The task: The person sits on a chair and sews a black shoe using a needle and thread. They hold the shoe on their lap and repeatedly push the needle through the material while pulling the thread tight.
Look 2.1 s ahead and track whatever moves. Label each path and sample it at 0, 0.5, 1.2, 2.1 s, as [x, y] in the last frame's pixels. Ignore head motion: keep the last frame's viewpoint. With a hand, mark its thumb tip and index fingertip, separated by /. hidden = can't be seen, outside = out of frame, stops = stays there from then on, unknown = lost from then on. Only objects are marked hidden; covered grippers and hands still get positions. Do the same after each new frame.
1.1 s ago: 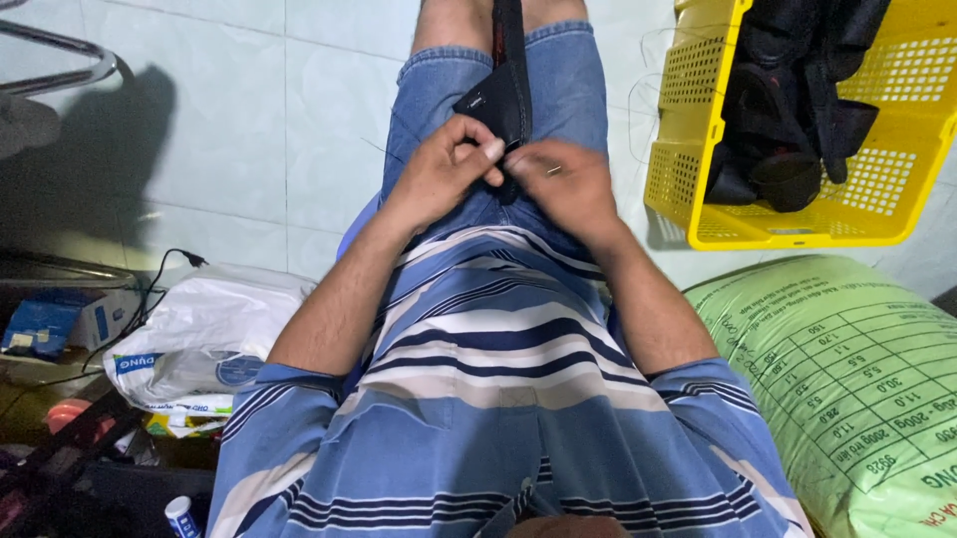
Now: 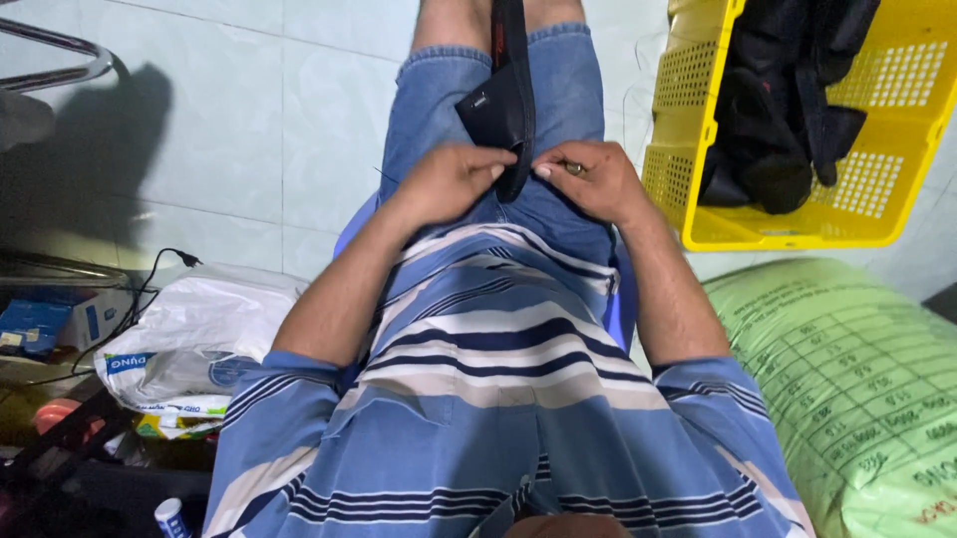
metal sewing awl: [565, 167] [538, 160] [530, 162] [530, 164]
thin black thread: [505, 163] [376, 120] hidden hidden
left hand: [502, 169]/[515, 157] [330, 106]/[318, 114] [519, 175]/[524, 170] [508, 192]/[506, 184]
right hand: [536, 173]/[535, 164] [560, 180]/[535, 150] [557, 187]/[530, 164] [546, 180]/[533, 168]

